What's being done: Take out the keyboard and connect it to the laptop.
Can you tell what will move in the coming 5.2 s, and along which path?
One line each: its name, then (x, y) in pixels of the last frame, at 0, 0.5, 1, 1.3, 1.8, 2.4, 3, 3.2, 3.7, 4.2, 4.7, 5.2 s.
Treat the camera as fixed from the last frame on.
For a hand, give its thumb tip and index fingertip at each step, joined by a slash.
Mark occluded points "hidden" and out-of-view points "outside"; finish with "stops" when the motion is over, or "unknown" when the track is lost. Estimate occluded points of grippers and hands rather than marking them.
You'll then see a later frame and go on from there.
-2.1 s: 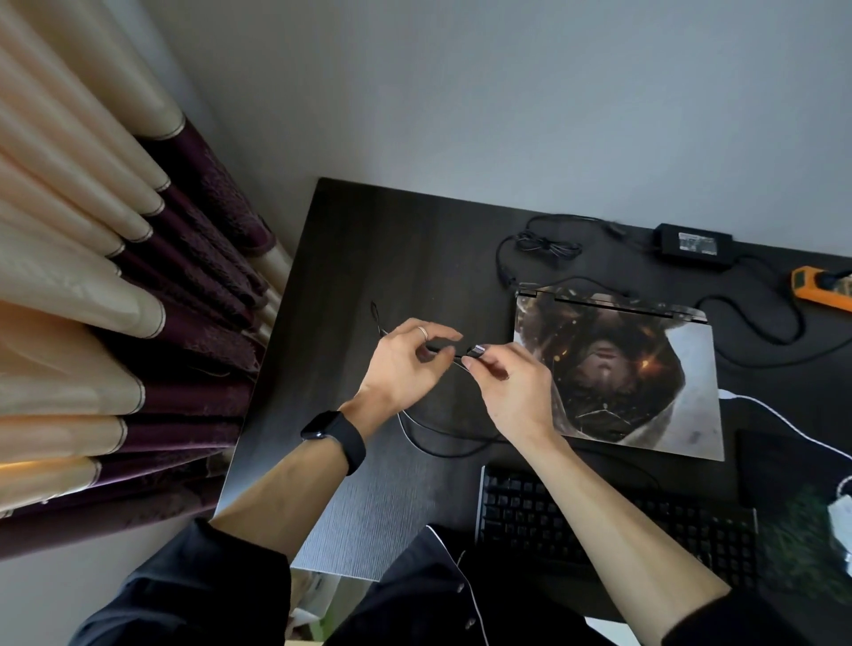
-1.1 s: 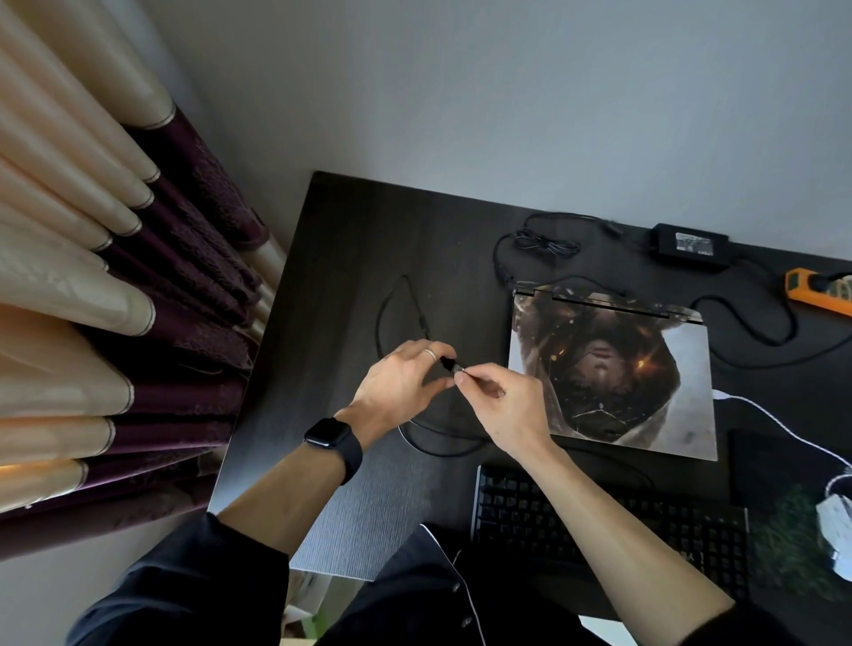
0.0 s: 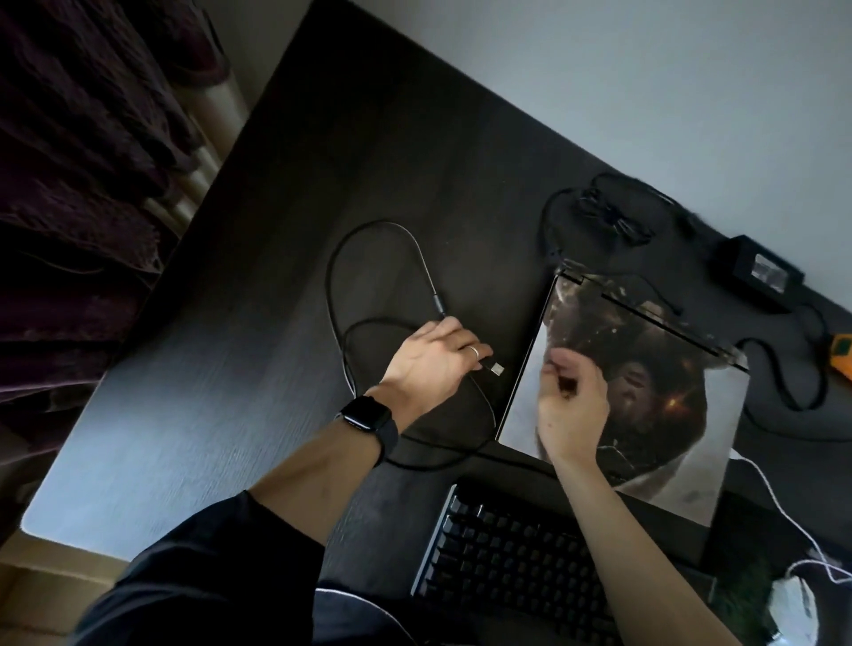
black keyboard USB cable: (399, 344) (401, 345) (402, 345) (402, 343) (401, 344) (402, 343) (400, 343) (400, 342) (401, 342) (404, 342) (402, 342) (398, 366)
left hand: (476, 362)/(485, 347) (489, 358)/(502, 345) (494, 357)/(505, 344) (493, 346)/(509, 332) (494, 350)/(504, 336) (486, 355)/(510, 340) (485, 353)/(508, 340) (488, 354)/(509, 339) (490, 357)/(512, 342) (491, 363)/(514, 349) (486, 355)/(508, 346) (483, 435)/(512, 394)
right hand: (546, 369)/(547, 355) (551, 354)/(560, 342) (551, 352)/(559, 343) (549, 352)/(558, 343) (550, 352)/(558, 342) (549, 353)/(557, 342) (550, 352)/(555, 342) (549, 352)/(555, 342) (550, 352)/(555, 342) (550, 354)/(555, 343) (550, 351)/(555, 343) (558, 456)/(569, 430)

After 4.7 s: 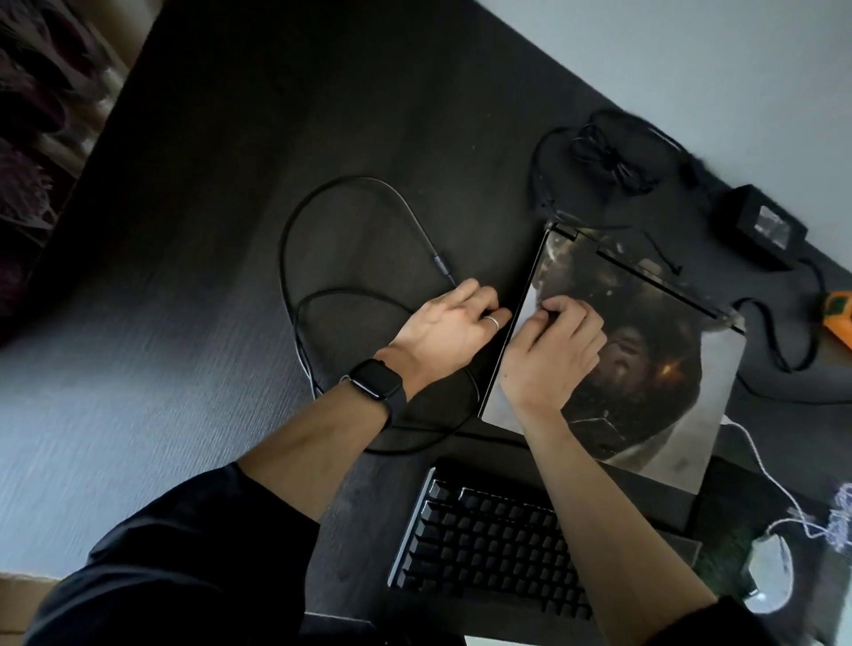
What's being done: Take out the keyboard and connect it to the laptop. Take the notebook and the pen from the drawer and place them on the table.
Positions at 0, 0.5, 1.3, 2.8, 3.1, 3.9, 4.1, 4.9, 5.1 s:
black keyboard USB cable: (373, 312) (367, 340) (367, 340) hidden hidden hidden hidden hidden hidden
left hand: (469, 325)/(494, 315) (466, 416)/(499, 369) outside/(748, 605) outside outside outside outside outside outside
right hand: (542, 320)/(547, 310) (549, 435)/(560, 406) outside unknown

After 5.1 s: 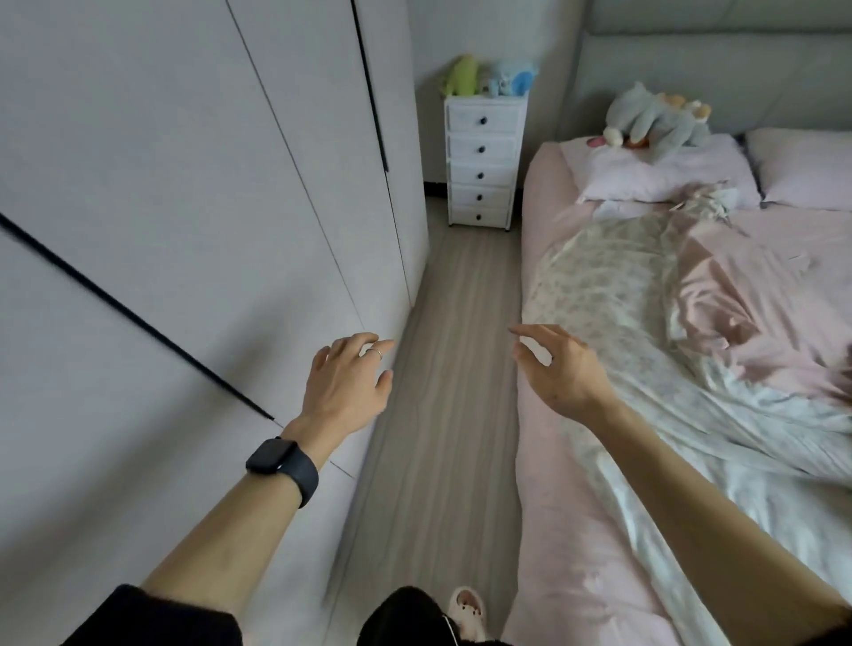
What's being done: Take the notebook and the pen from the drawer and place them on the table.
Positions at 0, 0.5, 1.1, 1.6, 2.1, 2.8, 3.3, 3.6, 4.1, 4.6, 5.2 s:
purple illustrated notebook: hidden hidden hidden hidden hidden hidden (470, 106) (470, 106) (470, 106) (470, 126) (467, 100)
black pen: hidden hidden hidden hidden hidden hidden (487, 91) (487, 91) (487, 91) (489, 115) (495, 94)
left hand: (384, 371)/(389, 342) (432, 213)/(437, 202) (465, 111)/(467, 107) (475, 98)/(476, 98) (480, 107)/(479, 111) (483, 117)/(482, 121) (481, 133)/(481, 139) (478, 140)/(476, 147) (466, 110)/(467, 109) (464, 126)/(455, 128) (459, 105)/(456, 102)
right hand: (518, 345)/(509, 329) (508, 180)/(504, 176) (522, 85)/(520, 85) (510, 83)/(510, 87) (505, 92)/(511, 95) (503, 103)/(511, 97) (496, 105)/(512, 98) (494, 112)/(511, 97) (492, 118)/(495, 122) (492, 128)/(497, 133) (499, 116)/(498, 116)

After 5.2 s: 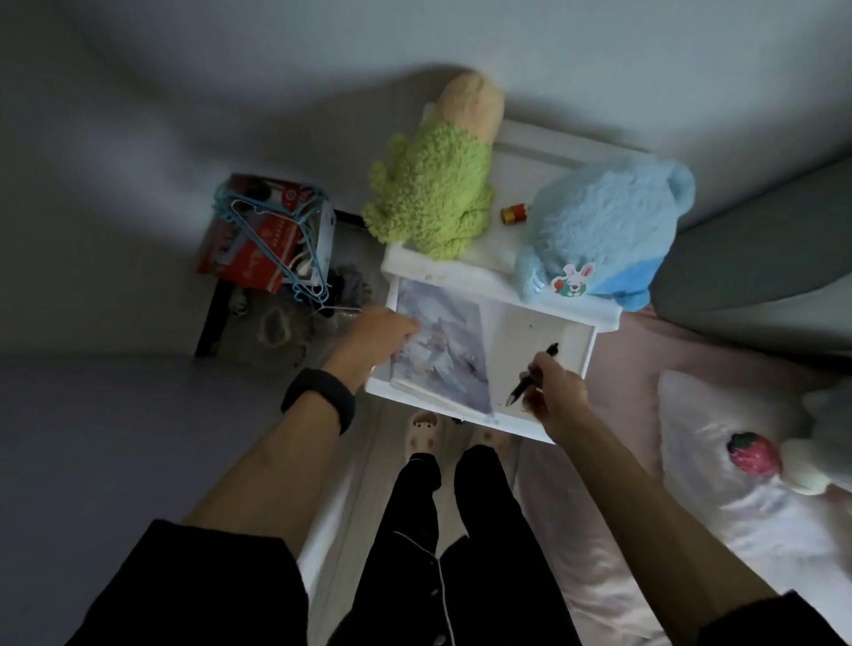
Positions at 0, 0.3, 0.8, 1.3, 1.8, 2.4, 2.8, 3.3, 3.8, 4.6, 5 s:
white plastic drawer with black knob: (482, 357) (482, 357) (482, 357) (505, 328) (497, 300) (497, 300) hidden hidden hidden hidden hidden
purple illustrated notebook: (441, 346) (384, 396) (352, 513) (359, 575) (386, 608) outside outside outside outside outside outside
black pen: (532, 374) (502, 447) (493, 466) (511, 390) (546, 356) outside outside outside outside outside hidden
left hand: (418, 324)/(408, 335) (362, 380)/(354, 384) (324, 514)/(317, 515) (328, 576)/(325, 581) (356, 608)/(353, 607) outside outside outside outside outside outside
right hand: (532, 368)/(528, 376) (500, 426)/(498, 432) (485, 444)/(479, 451) (501, 362)/(503, 375) (530, 332)/(533, 344) outside outside outside outside outside outside

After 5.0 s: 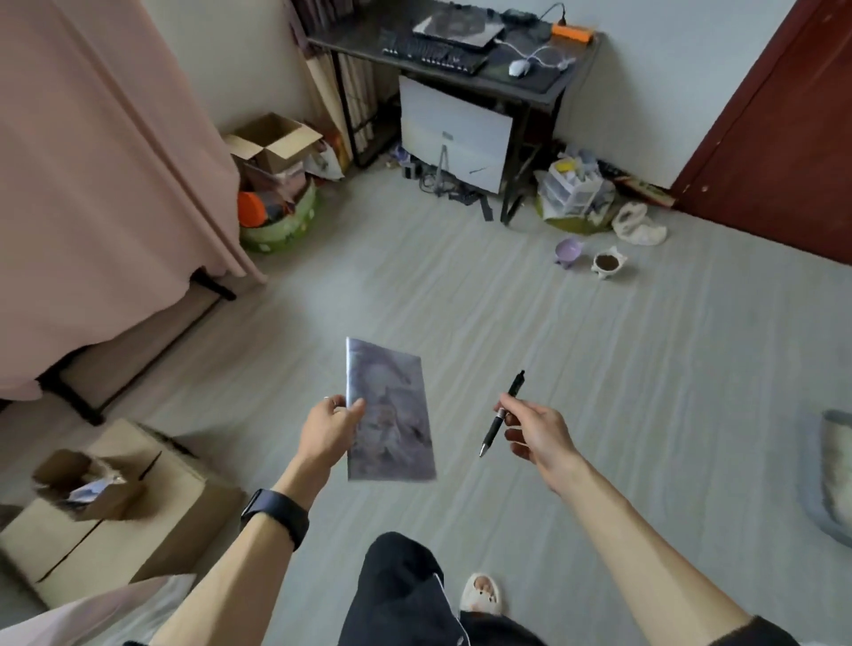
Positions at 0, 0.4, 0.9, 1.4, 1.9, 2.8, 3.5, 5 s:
purple illustrated notebook: (389, 412) (338, 196) (324, 28) outside outside (360, 26) (351, 29) (351, 29)
black pen: (502, 413) (429, 192) (399, 59) (377, 19) (367, 18) (370, 35) stops
left hand: (364, 400)/(362, 417) (319, 193)/(319, 210) (309, 30)/(312, 43) outside/(307, 10) outside (352, 21)/(350, 29) (343, 25)/(342, 30) (340, 25)/(341, 24)
right hand: (498, 399)/(496, 412) (428, 181)/(425, 193) (398, 49)/(395, 61) (376, 12)/(373, 21) (368, 12)/(365, 19) (373, 29)/(375, 35) (369, 30)/(374, 36) (373, 21)/(377, 25)

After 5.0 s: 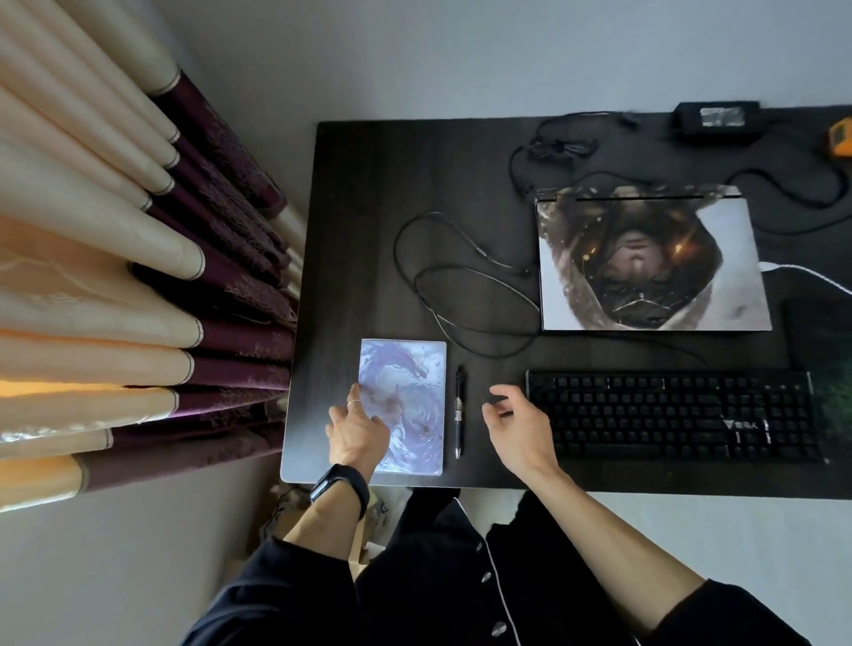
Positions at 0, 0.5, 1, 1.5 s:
left hand: (370, 417)/(352, 386) (593, 419)/(567, 379) (624, 430)/(588, 380) (622, 427)/(587, 378)
right hand: (487, 406)/(489, 394) (691, 427)/(686, 405) (725, 453)/(730, 406) (793, 418)/(769, 399)

